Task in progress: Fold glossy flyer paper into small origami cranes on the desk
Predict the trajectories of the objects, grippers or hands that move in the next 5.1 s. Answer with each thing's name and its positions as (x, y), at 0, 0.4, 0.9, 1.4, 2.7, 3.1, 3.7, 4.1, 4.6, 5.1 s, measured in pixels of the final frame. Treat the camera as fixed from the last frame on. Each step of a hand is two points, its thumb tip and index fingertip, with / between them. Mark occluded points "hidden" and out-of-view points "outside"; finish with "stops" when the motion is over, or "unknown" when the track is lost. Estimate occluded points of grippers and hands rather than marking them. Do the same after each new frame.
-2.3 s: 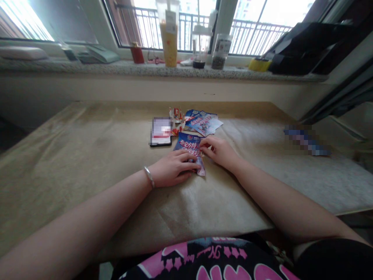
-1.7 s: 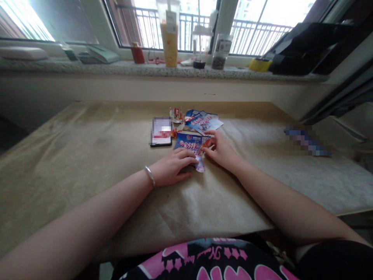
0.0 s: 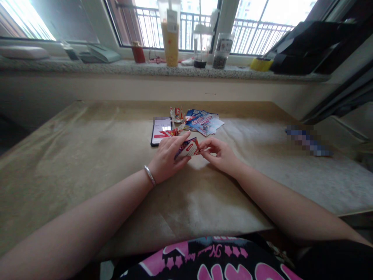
blue and red glossy flyer sheet: (188, 149) (188, 150) (187, 152) (187, 152) (189, 152) (189, 153) (190, 155) (190, 155) (192, 159) (194, 160)
left hand: (188, 156)/(191, 131) (191, 158)/(192, 134) (192, 160)/(193, 135) (192, 159)/(194, 147) (189, 149)/(194, 148) stops

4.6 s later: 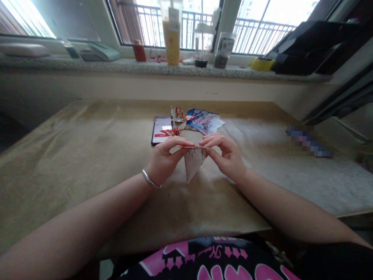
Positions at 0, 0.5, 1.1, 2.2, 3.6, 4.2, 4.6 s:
left hand: (191, 148)/(192, 146) (193, 149)/(192, 147) (193, 150)/(193, 150) (196, 153)/(195, 152) (193, 152)/(191, 153) stops
right hand: (206, 149)/(205, 151) (204, 149)/(203, 150) (202, 150)/(201, 151) (199, 153)/(197, 154) (200, 155)/(201, 156) stops

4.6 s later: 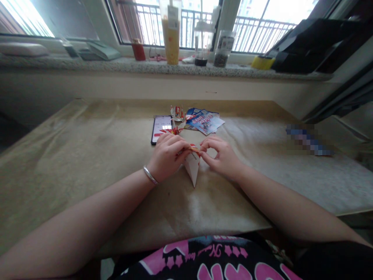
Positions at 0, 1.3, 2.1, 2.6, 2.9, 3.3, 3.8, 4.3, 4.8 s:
blue and red glossy flyer sheet: (192, 163) (190, 154) (193, 135) (193, 143) (193, 145) (195, 153) stops
left hand: (192, 149)/(187, 152) (180, 140)/(182, 140) (180, 143)/(188, 146) (190, 158)/(191, 159) (187, 159)/(190, 161) (185, 157)/(192, 151) (192, 163)/(192, 161) (190, 169)/(198, 167) (190, 171)/(200, 168)
right hand: (200, 153)/(202, 156) (203, 149)/(203, 149) (198, 153)/(197, 153) (203, 149)/(203, 142) (204, 151)/(199, 140) (206, 155)/(204, 157) (207, 160)/(203, 161) (205, 157)/(202, 159) (205, 157)/(203, 158)

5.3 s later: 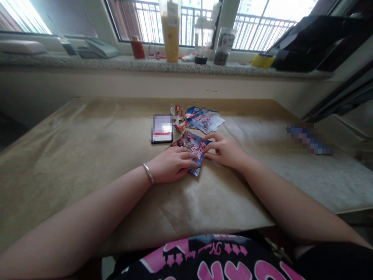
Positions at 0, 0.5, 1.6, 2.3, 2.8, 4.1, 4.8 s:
left hand: (190, 169)/(199, 168) (190, 170)/(198, 164) (193, 171)/(201, 164) (195, 171)/(198, 157) (199, 170)/(200, 148) (202, 173)/(199, 148) (201, 174)/(198, 148)
right hand: (204, 155)/(204, 154) (205, 150)/(204, 151) (203, 146)/(200, 146) (202, 144)/(203, 142) (203, 143)/(202, 141) (203, 142)/(203, 144) (202, 144)/(201, 145)

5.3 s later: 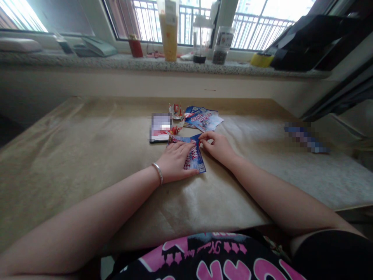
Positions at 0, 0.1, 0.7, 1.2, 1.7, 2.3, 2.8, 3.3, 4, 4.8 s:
blue and red glossy flyer sheet: (191, 154) (192, 154) (192, 155) (192, 156) (190, 157) (190, 157) (187, 156) (185, 155) (181, 163) (188, 148)
left hand: (199, 171)/(194, 145) (199, 170)/(194, 143) (196, 171)/(200, 148) (197, 167)/(199, 149) (197, 178)/(196, 149) (195, 180)/(193, 135) (195, 176)/(191, 132) (195, 169)/(191, 132) (185, 142)/(188, 143) (193, 162)/(195, 156)
right hand: (202, 141)/(199, 140) (203, 141)/(199, 139) (200, 141)/(200, 131) (200, 140)/(202, 139) (199, 150)/(197, 142) (199, 152)/(195, 154) (198, 159)/(195, 160) (197, 157)/(196, 158) (194, 158)/(190, 158) (200, 152)/(199, 153)

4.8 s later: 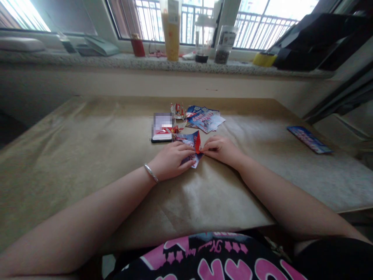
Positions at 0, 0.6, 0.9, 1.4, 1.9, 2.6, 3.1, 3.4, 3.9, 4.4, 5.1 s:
blue and red glossy flyer sheet: (189, 148) (192, 144) (191, 143) (189, 143) (184, 151) (181, 161) (181, 159) (182, 153) (186, 149) (189, 146) (193, 144)
left hand: (194, 161)/(197, 155) (196, 158)/(199, 155) (195, 156)/(196, 155) (194, 152)/(196, 154) (182, 141)/(187, 126) (188, 140)/(191, 146) (193, 146)/(193, 143) (196, 150)/(195, 143) (192, 144)/(193, 143) (194, 145)/(195, 144) (191, 143)/(191, 141)
right hand: (202, 152)/(201, 153) (204, 153)/(198, 147) (201, 152)/(197, 147) (200, 149)/(196, 150) (197, 155)/(190, 156) (195, 153)/(194, 153) (197, 151)/(195, 151) (197, 150)/(195, 151) (195, 153)/(193, 146) (198, 147)/(197, 146) (204, 143)/(204, 144)

